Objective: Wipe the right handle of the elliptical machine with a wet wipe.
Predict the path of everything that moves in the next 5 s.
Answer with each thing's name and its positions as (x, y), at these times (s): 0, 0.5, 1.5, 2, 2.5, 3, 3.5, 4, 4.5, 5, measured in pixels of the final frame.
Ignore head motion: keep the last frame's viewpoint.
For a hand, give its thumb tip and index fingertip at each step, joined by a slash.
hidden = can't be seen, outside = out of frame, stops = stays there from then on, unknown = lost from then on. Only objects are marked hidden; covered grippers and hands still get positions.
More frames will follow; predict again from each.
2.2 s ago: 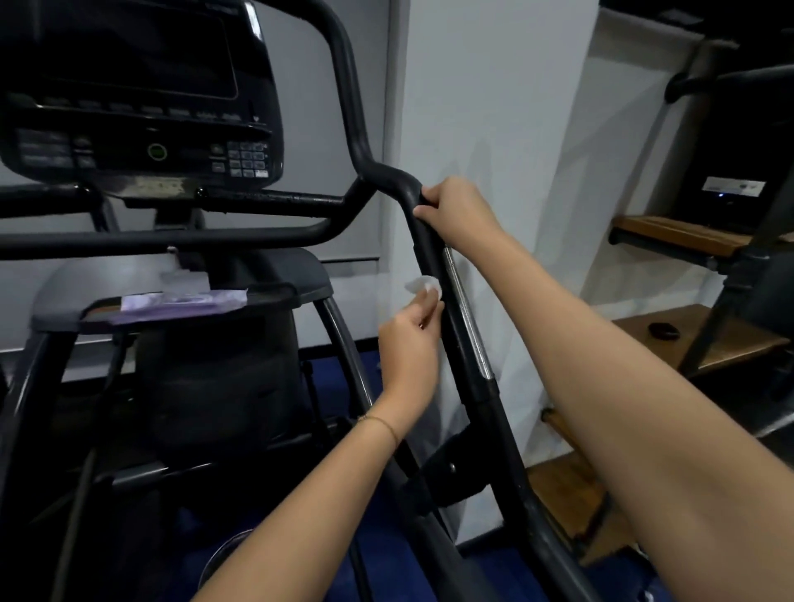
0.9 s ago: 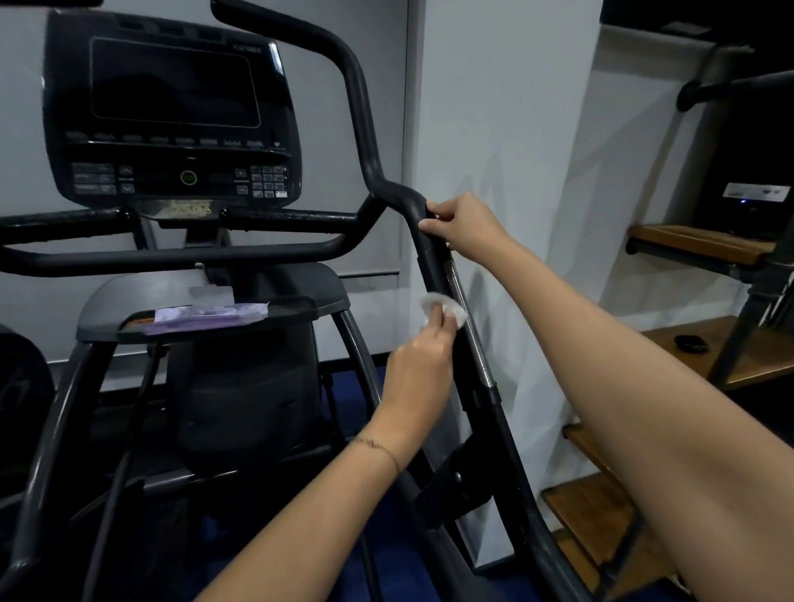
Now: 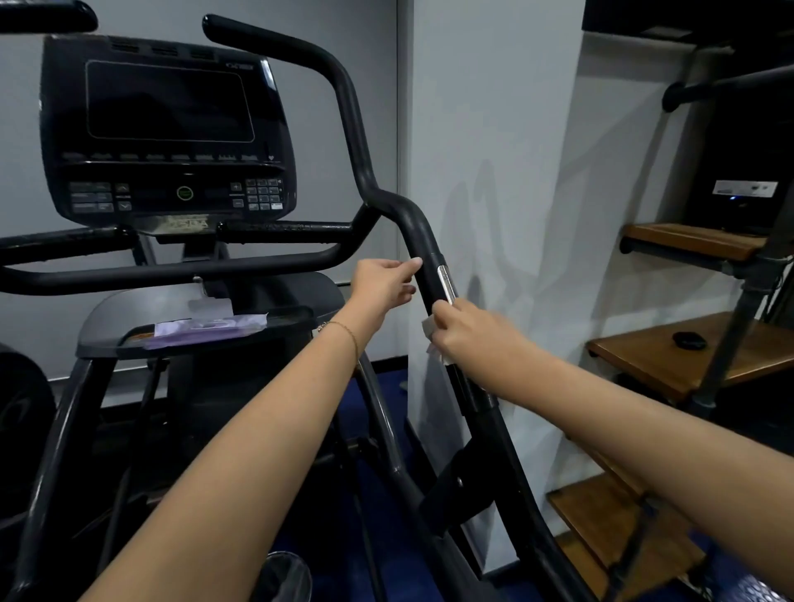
white wet wipe: (432, 330) (440, 277) (447, 281) (463, 340) (475, 375) (443, 262) (451, 271) (460, 293) (456, 289) (453, 311)
left hand: (420, 261)/(412, 270) (424, 258)/(407, 247) (429, 264)/(403, 246) (431, 267)/(404, 246) (431, 268)/(406, 247) (432, 267)/(407, 248) (430, 267)/(410, 247) (432, 266)/(416, 248) (429, 266)/(418, 250) (432, 267)/(409, 248)
right hand: (448, 367)/(449, 346) (457, 288)/(436, 281) (453, 295)/(444, 280) (464, 353)/(459, 344) (481, 396)/(472, 380) (444, 270)/(441, 260) (448, 260)/(444, 281) (452, 280)/(453, 304) (452, 278)/(457, 301) (466, 353)/(461, 332)

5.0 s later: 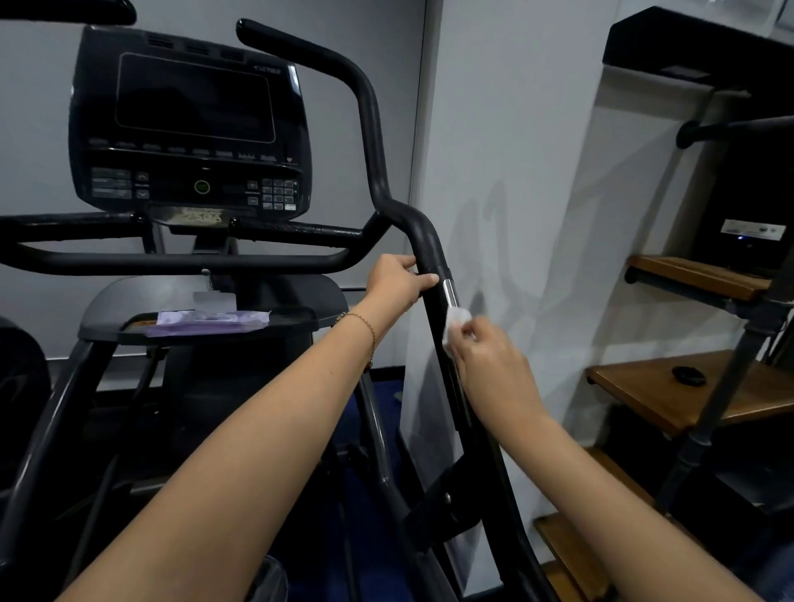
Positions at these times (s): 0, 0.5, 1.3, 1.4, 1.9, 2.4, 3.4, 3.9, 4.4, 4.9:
white wet wipe: (455, 325) (457, 289) (414, 196) (423, 204) (413, 196) (406, 193) (394, 207) (379, 216) (383, 219) (410, 249)
left hand: (438, 280)/(417, 259) (438, 268)/(446, 286) (388, 213)/(410, 201) (396, 227)/(419, 211) (383, 217)/(403, 199) (380, 209)/(401, 195) (394, 219)/(398, 216) (389, 221)/(390, 218) (383, 231)/(391, 222) (411, 255)/(421, 249)
right hand: (465, 368)/(462, 347) (459, 307)/(458, 293) (419, 260)/(419, 229) (419, 260)/(418, 226) (418, 259)/(417, 228) (421, 263)/(430, 247) (423, 273)/(430, 248) (425, 283)/(434, 253) (425, 271)/(433, 241) (429, 282)/(436, 261)

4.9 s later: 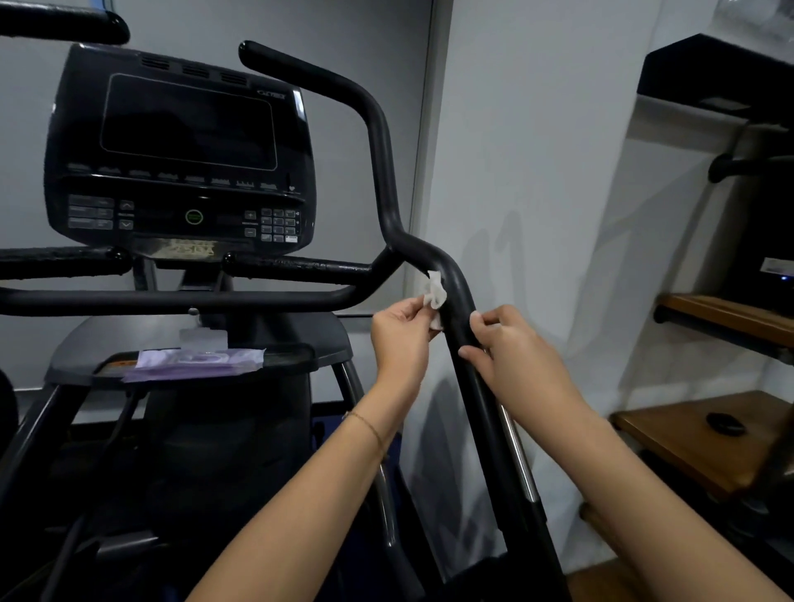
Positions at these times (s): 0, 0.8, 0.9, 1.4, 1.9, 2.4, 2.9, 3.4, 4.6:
white wet wipe: (434, 295) (473, 439) (477, 454) (482, 430) (502, 373) (479, 346) (465, 344) (481, 338) (476, 342)
left hand: (434, 303)/(447, 297) (469, 461)/(479, 448) (473, 475)/(483, 462) (476, 450)/(482, 430) (497, 368)/(505, 369) (461, 326)/(442, 321) (467, 331)/(455, 336) (471, 323)/(458, 333) (467, 323)/(446, 332)
right hand: (459, 338)/(464, 310) (485, 346)/(467, 320) (489, 346)/(467, 320) (493, 344)/(465, 320) (557, 392)/(554, 361) (492, 361)/(488, 346) (465, 380)/(481, 342) (494, 350)/(485, 342) (500, 372)/(491, 334)

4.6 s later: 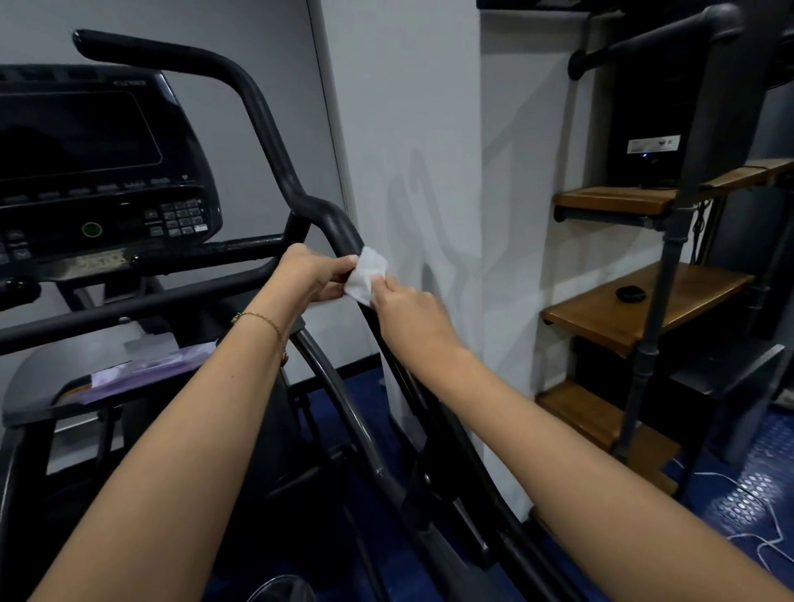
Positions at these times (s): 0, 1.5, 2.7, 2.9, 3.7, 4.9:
white wet wipe: (366, 274) (440, 410) (428, 424) (442, 454) (447, 459) (459, 445)
left hand: (359, 261)/(348, 273) (419, 352)/(401, 375) (418, 352)/(390, 367) (416, 350)/(392, 366) (417, 353)/(392, 367) (405, 338)/(359, 297)
right hand: (390, 293)/(378, 264) (432, 418)/(473, 433) (452, 447)/(421, 432) (448, 478)/(437, 472) (444, 498)/(469, 458) (464, 433)/(479, 472)

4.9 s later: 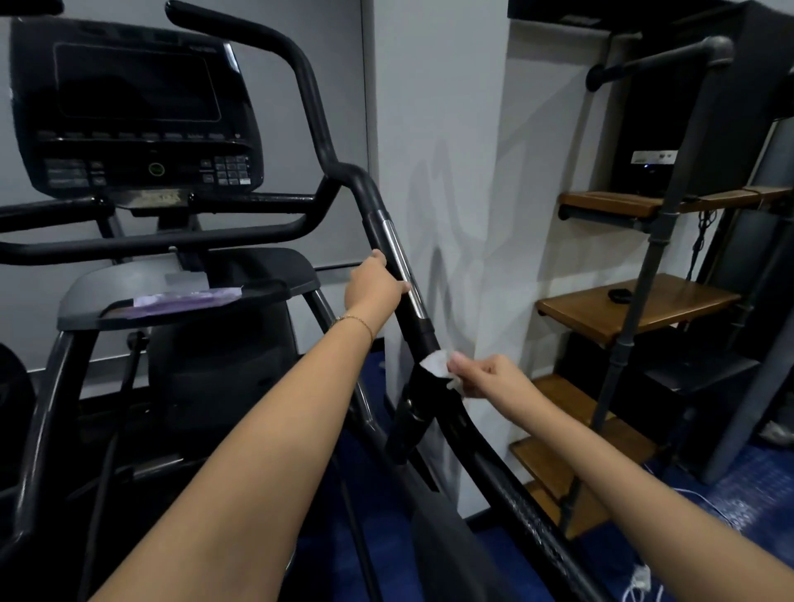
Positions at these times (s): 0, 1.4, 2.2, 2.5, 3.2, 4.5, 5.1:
white wet wipe: (438, 366) (436, 398) hidden hidden (435, 358) (462, 439) (491, 457)
left hand: (407, 279)/(374, 243) (417, 305)/(389, 311) (420, 312)/(403, 319) (425, 317)/(402, 318) (422, 317)/(398, 318) (454, 402)/(426, 389) (467, 420)/(441, 422)
right hand: (442, 354)/(451, 392) (453, 424)/(445, 419) (430, 431)/(418, 423) (435, 454)/(424, 445) (441, 356)/(431, 346) (475, 437)/(467, 430) (502, 464)/(495, 463)

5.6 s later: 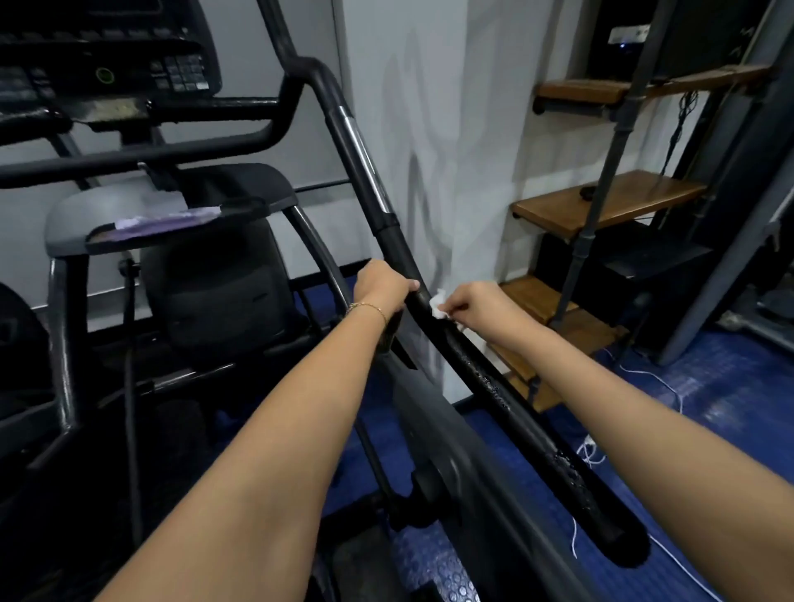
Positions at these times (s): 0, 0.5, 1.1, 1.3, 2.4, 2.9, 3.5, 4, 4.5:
white wet wipe: (439, 305) (456, 324) (460, 335) (448, 318) (425, 292) (387, 296) (430, 322) (453, 336) (466, 345)
left hand: (418, 281)/(399, 290) (414, 281)/(399, 290) (414, 280)/(401, 289) (415, 281)/(401, 288) (408, 282)/(402, 296) (383, 297)/(386, 296) (438, 333)/(440, 330) (451, 351)/(458, 343) (441, 379)/(467, 355)
right hand: (457, 313)/(444, 317) (474, 325)/(454, 328) (477, 336)/(459, 339) (464, 321)/(447, 324) (437, 289)/(421, 281) (416, 275)/(404, 267) (442, 300)/(424, 298) (439, 305)/(425, 304) (485, 312)/(425, 308)

